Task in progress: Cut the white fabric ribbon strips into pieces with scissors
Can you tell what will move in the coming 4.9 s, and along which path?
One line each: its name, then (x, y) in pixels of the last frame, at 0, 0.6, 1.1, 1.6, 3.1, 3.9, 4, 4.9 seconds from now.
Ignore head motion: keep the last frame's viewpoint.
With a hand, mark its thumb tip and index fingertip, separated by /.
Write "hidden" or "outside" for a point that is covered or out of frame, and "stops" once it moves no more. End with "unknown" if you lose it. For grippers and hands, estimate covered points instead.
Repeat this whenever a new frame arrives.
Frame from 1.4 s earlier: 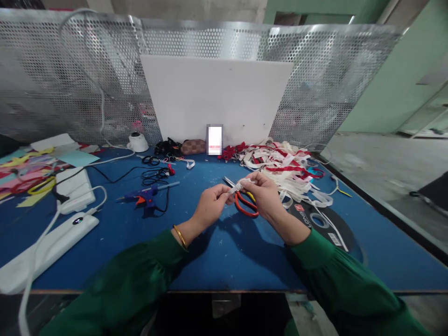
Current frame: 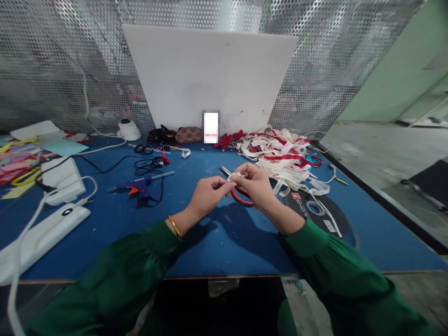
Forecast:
white printed fabric ribbon strip: (232, 178) (231, 177) (232, 178) (237, 172) (235, 167) (212, 160) (210, 154) (207, 175)
left hand: (234, 183)/(231, 193) (231, 180)/(230, 192) (232, 183)/(233, 192) (231, 182)/(233, 183) (220, 174)/(222, 181) (178, 154)/(174, 158) (169, 151)/(165, 155) (220, 171)/(221, 182)
right hand: (230, 176)/(237, 176) (231, 175)/(239, 177) (233, 174)/(240, 177) (243, 165)/(250, 169) (252, 158)/(257, 160) (252, 158)/(252, 160) (254, 158)/(255, 159) (230, 176)/(232, 179)

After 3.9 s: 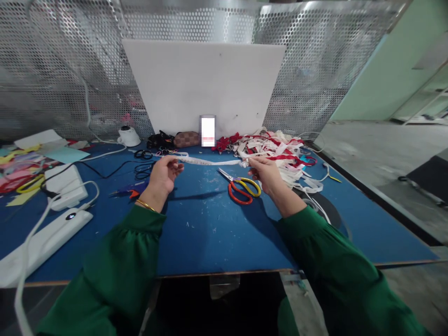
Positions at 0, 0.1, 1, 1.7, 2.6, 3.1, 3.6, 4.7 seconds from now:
white printed fabric ribbon strip: (209, 162) (206, 156) (204, 177) (198, 171) (204, 169) (203, 170) (179, 150) (208, 164)
scissors with red and yellow handles: (237, 186) (237, 186) (237, 186) (237, 186) (237, 186) (234, 184) (242, 169) (231, 165)
left hand: (176, 158)/(173, 161) (167, 155)/(163, 160) (217, 173)/(218, 183) (197, 166)/(187, 166) (218, 176)/(216, 176) (215, 173)/(213, 173) (171, 138)/(170, 139) (222, 177)/(222, 173)
right hand: (246, 160)/(247, 161) (248, 159)/(249, 160) (226, 177)/(228, 180) (224, 181)/(226, 185) (225, 188)/(231, 191) (245, 195)/(241, 180) (236, 182)/(238, 168) (229, 189)/(233, 175)

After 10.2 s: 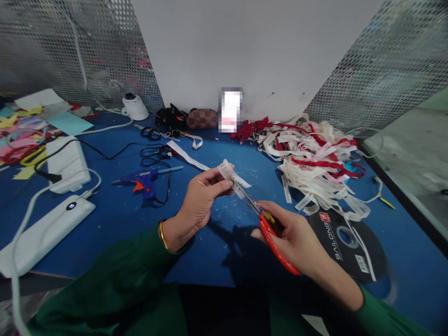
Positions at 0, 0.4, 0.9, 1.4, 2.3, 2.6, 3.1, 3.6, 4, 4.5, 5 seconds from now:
left hand: (237, 182)/(234, 167) (240, 185)/(238, 170) (226, 170)/(235, 169) (233, 178)/(232, 168) (237, 181)/(234, 165) (226, 171)/(230, 164) (232, 175)/(229, 165) (234, 179)/(232, 167) (234, 180)/(230, 165) (234, 179)/(231, 163) (237, 184)/(234, 165)

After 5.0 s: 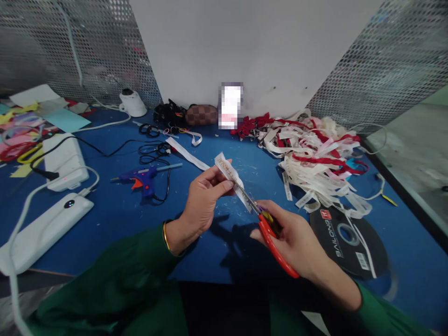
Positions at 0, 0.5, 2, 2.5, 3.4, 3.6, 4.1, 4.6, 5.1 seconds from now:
left hand: (237, 182)/(234, 162) (237, 180)/(234, 161) (238, 180)/(236, 166) (235, 177)/(235, 164) (238, 181)/(237, 166) (239, 181)/(237, 165) (227, 169)/(232, 162) (236, 178)/(235, 164) (238, 181)/(236, 164)

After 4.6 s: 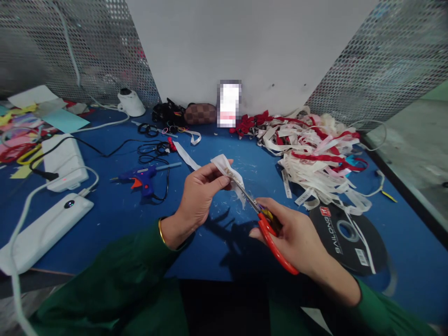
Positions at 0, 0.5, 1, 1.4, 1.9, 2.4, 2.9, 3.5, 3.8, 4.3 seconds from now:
left hand: (234, 176)/(233, 162) (236, 178)/(234, 162) (226, 168)/(233, 162) (231, 172)/(232, 162) (236, 179)/(235, 165) (229, 172)/(234, 164) (235, 177)/(234, 164) (235, 178)/(233, 160) (226, 170)/(231, 161) (235, 177)/(233, 164)

